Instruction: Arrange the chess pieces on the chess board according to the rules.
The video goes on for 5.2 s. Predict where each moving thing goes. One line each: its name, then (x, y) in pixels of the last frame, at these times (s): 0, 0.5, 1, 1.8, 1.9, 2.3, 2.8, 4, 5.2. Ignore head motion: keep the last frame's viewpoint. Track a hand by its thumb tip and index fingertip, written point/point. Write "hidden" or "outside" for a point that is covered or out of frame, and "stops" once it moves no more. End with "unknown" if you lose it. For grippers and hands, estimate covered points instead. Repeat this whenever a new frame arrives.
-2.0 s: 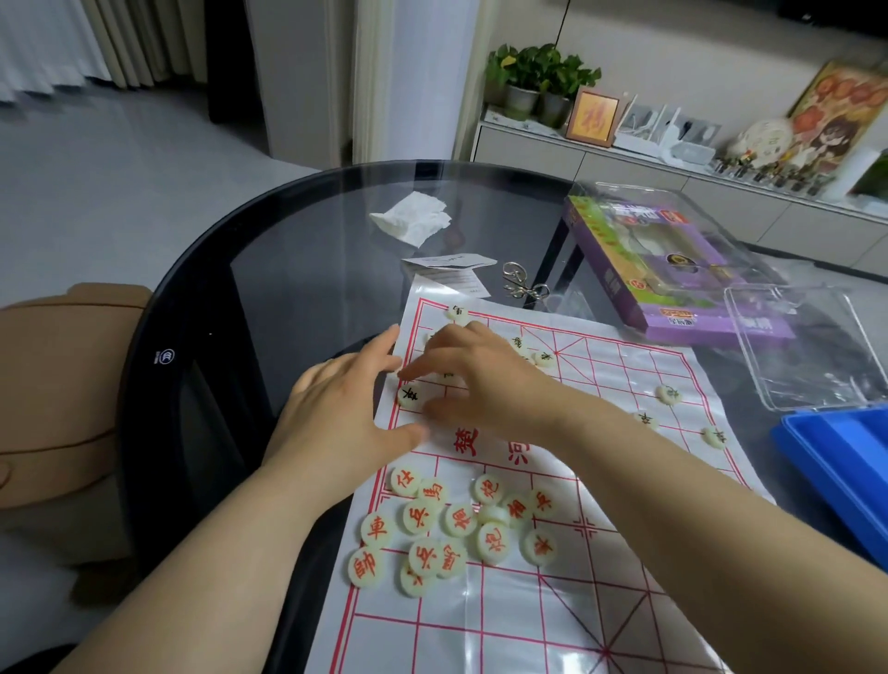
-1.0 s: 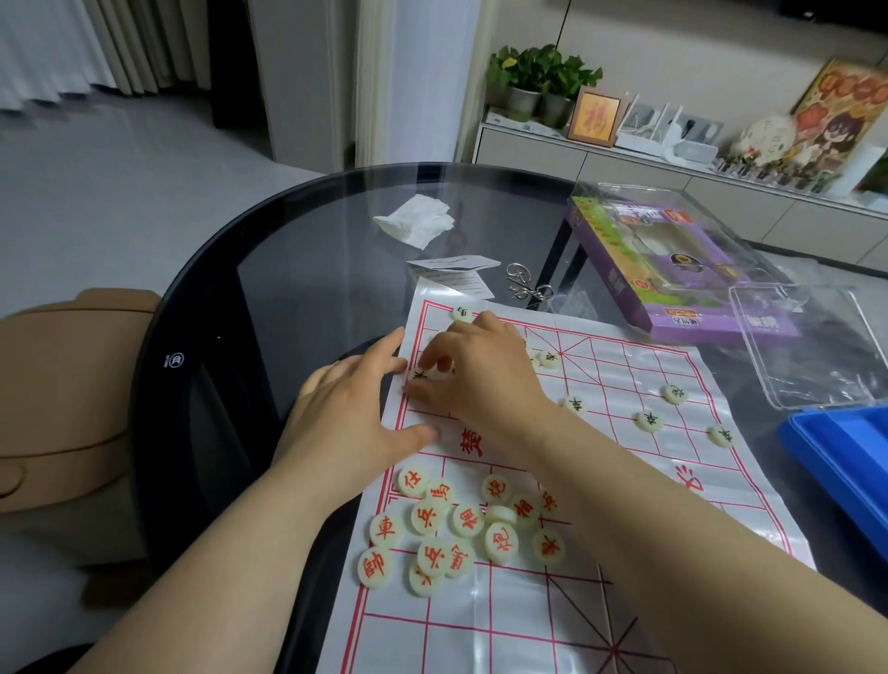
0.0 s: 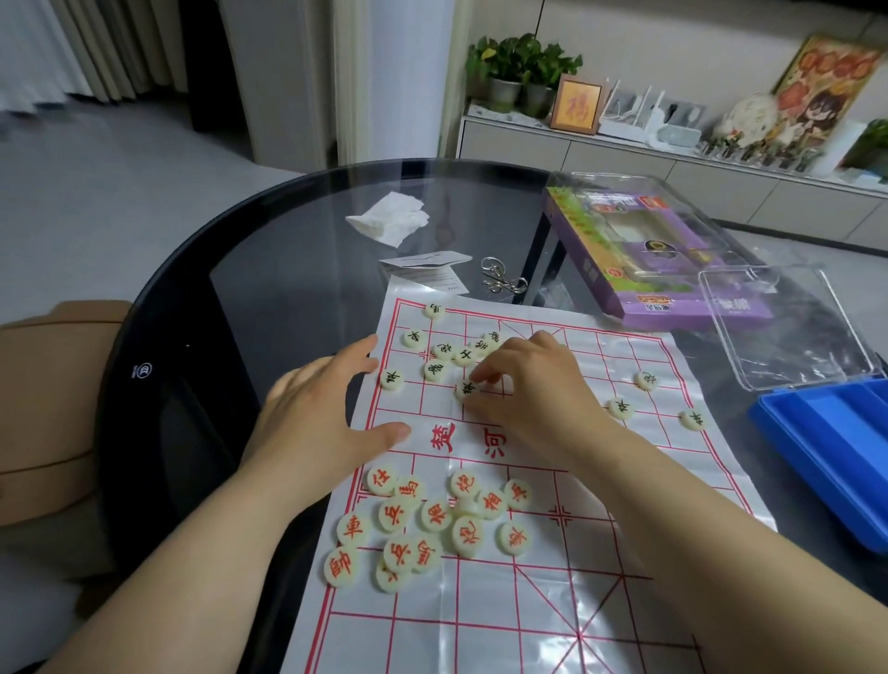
black soldier chess piece: (468, 389) (436, 369) (460, 389) stops
black chariot chess piece: (413, 339) (413, 339) (413, 337) (398, 306) stops
black cannon chess piece: (444, 352) (444, 352) (444, 352) (441, 346) (439, 346) (443, 336) (436, 340) (425, 350) (425, 350)
left hand: (412, 407)/(373, 308) (409, 405)/(374, 313) (412, 320)/(406, 305) (408, 296)/(403, 275) stops
right hand: (457, 383)/(458, 361) (430, 363)/(423, 336) (457, 336)/(437, 322) (432, 347)/(418, 323) (426, 342)/(415, 325) (438, 334)/(420, 319) (434, 335)/(407, 324) (410, 362)/(424, 341) (420, 341)/(415, 312)

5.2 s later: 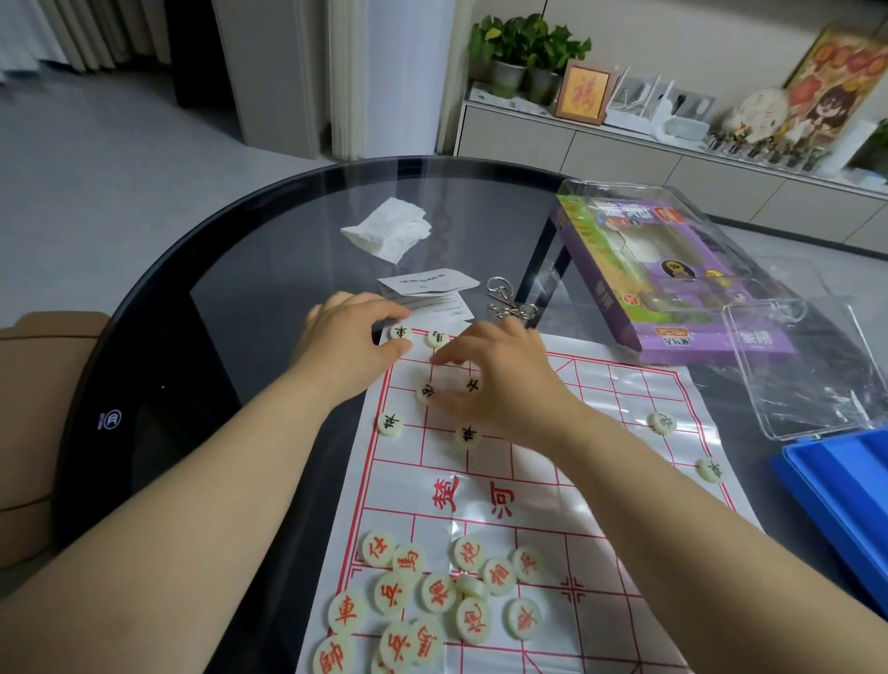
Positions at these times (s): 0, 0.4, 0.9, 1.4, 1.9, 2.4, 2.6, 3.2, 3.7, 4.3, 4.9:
black advisor chess piece: (473, 385) (473, 385) (574, 310) (527, 339) (528, 360) stops
black advisor chess piece: hidden hidden (515, 389) (515, 389) (515, 389) (515, 389) (512, 389) (554, 363) (588, 356) (586, 367) (569, 379)
left hand: (409, 326)/(411, 296) (420, 333)/(414, 295) (423, 339)/(417, 297) (423, 341)/(416, 299) (424, 338)/(416, 299) (423, 332)/(413, 297) (443, 346)/(418, 315) (531, 384)/(533, 347) (557, 394)/(561, 349) (580, 378)/(581, 342) (563, 398)/(566, 357)
right hand: (424, 383)/(418, 347) (465, 386)/(446, 343) (563, 314)/(555, 287) (512, 338)/(506, 323) (513, 345)/(510, 322) (501, 386)/(493, 362) (499, 389)/(492, 366) (540, 362)/(529, 345) (584, 350)/(574, 330) (617, 364)/(601, 339) (578, 371)/(567, 339)

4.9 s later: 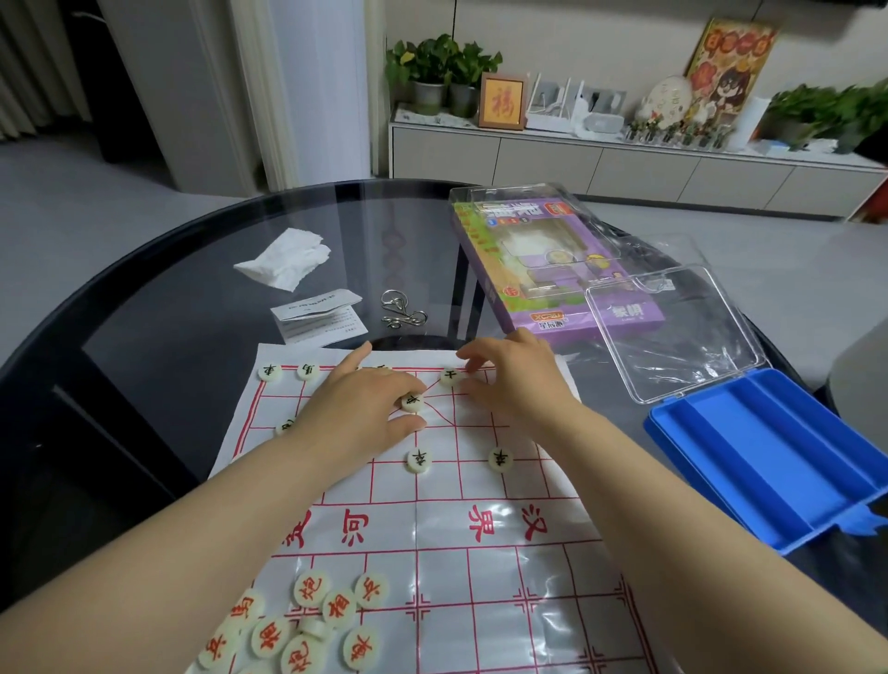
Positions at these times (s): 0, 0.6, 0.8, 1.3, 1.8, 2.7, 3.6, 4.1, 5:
black cannon chess piece: (287, 427) hidden hidden hidden hidden hidden hidden hidden (329, 404)
black chariot chess piece: (412, 402) (412, 402) (411, 402) (495, 369) (552, 373) (556, 373) (549, 376) stops
black general chess piece: (354, 392) (354, 392) (354, 392) (349, 410) (354, 406) (384, 370) (416, 372) stops
black elephant chess piece: (361, 385) (361, 385) (361, 385) (361, 385) (361, 385) (361, 385) (361, 385) (356, 391) (507, 367)
left hand: (437, 394)/(443, 355) (375, 371)/(383, 348) (326, 383)/(335, 362) (352, 402)/(358, 379) (364, 391)/(374, 355) (398, 359)/(400, 336) (318, 382)/(325, 353) (327, 414)/(323, 386) (351, 400)/(368, 354)
right hand: (457, 366)/(449, 338) (430, 372)/(424, 347) (396, 398)/(404, 367) (489, 364)/(477, 351) (555, 371)/(539, 357) (555, 375)/(549, 347) (453, 377)/(437, 355) (367, 382)/(352, 362) (500, 365)/(497, 353)

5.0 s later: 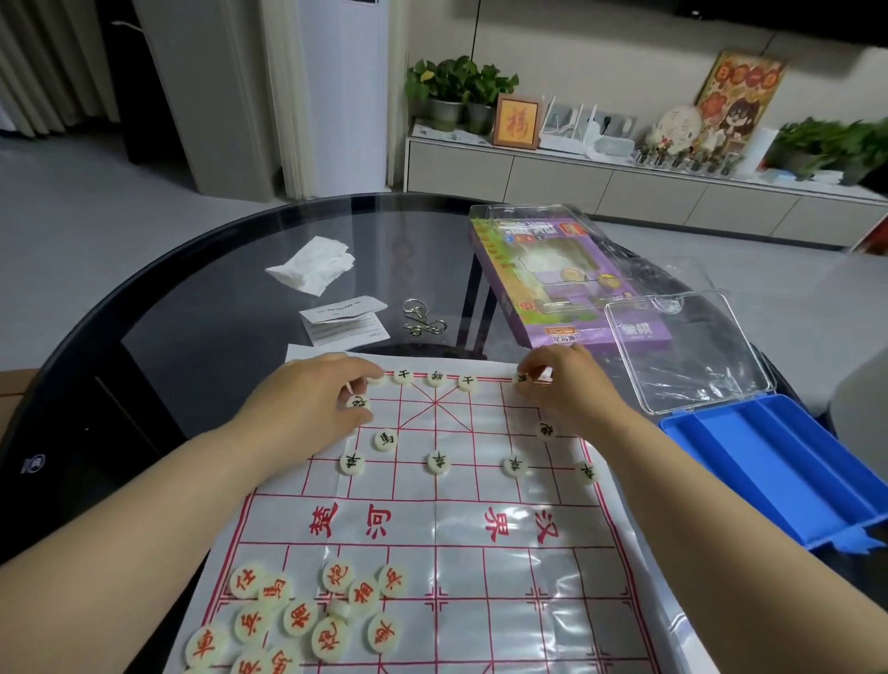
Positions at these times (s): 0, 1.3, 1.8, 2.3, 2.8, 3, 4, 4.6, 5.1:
black cannon chess piece: (358, 403) (496, 407) (396, 401) (322, 419) stops
black elephant chess piece: (523, 377) (497, 382) stops
black horse chess piece: (384, 439) (384, 439) (384, 439) (384, 439) (384, 439) (384, 439) (532, 383) stops
left hand: (377, 401)/(394, 359) (422, 376)/(437, 362) (247, 412)/(276, 395) (255, 406)/(276, 391) (251, 408)/(276, 387) (256, 411)/(278, 389) (430, 398)/(463, 385) (435, 401)/(451, 403) (453, 408)/(468, 392)
right hand: (515, 375)/(512, 364) (495, 398)/(491, 378) (388, 395)/(377, 378) (297, 420)/(317, 394) (319, 401)/(315, 380) (392, 402)/(384, 384) (527, 382)/(514, 371) (526, 381)/(523, 372) (544, 379)/(515, 360)

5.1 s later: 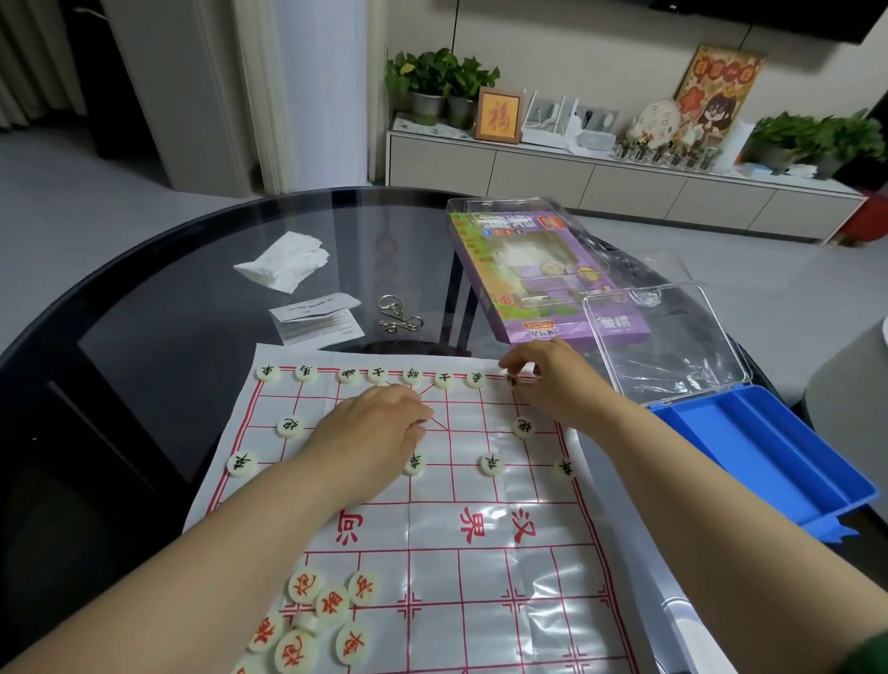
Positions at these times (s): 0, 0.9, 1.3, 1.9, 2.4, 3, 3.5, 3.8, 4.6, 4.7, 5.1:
red soldier chess piece: (362, 586) (362, 586) (362, 586) (362, 586) (362, 586) (362, 586) (362, 586) (363, 587) (379, 573) (402, 567) (610, 599)
left hand: (428, 406)/(444, 390) (344, 363)/(366, 344) (354, 360)/(366, 342) (358, 361)/(358, 351) (350, 362)/(357, 335) (203, 444)/(234, 421) (195, 625)/(206, 555) (177, 607)/(199, 535) (211, 581)/(221, 516) (208, 578)/(223, 520) (217, 601)/(234, 537)
right hand: (523, 374)/(493, 356) (491, 370)/(474, 353) (431, 394)/(402, 385) (439, 400)/(401, 389) (436, 397)/(401, 384) (442, 416)/(414, 396) (376, 587)/(347, 531) (359, 586)/(337, 527) (371, 566)/(358, 533) (395, 564)/(381, 532) (600, 590)/(581, 555)

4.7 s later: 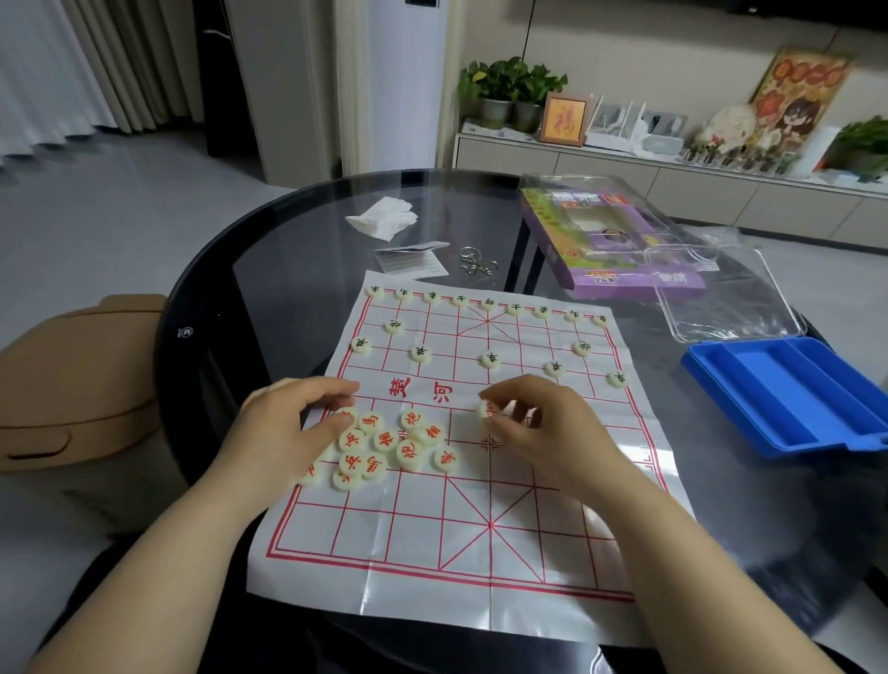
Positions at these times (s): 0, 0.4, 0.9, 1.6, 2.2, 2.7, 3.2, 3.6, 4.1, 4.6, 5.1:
red soldier chess piece: (487, 409) (652, 456) (641, 451) (643, 455) stops
red cannon chess piece: (411, 418) (411, 418) (411, 418) (411, 418) (411, 418) (410, 414) (606, 467) (621, 491) (611, 499) stops
red cannon chess piece: (409, 452) (409, 452) (409, 452) (409, 452) (409, 452) (409, 452) (409, 452) (409, 452) (409, 452) (379, 471) (385, 480)
left hand: (347, 402)/(355, 370) (352, 418)/(363, 381) (346, 415)/(359, 385) (352, 403)/(366, 375) (366, 447)/(375, 407) (381, 451)/(385, 391) (377, 449)/(380, 391) (380, 450)/(383, 394) (437, 496)/(394, 460) (393, 491)/(399, 463) (385, 509)/(412, 470)
right hand: (482, 407)/(470, 388) (644, 450)/(629, 431) (632, 445)/(616, 426) (510, 438)/(488, 403) (426, 414)/(395, 393) (397, 415)/(385, 397) (583, 464)/(571, 437) (603, 486)/(593, 458) (445, 442)/(432, 408) (410, 436)/(407, 415) (445, 449)/(436, 407)

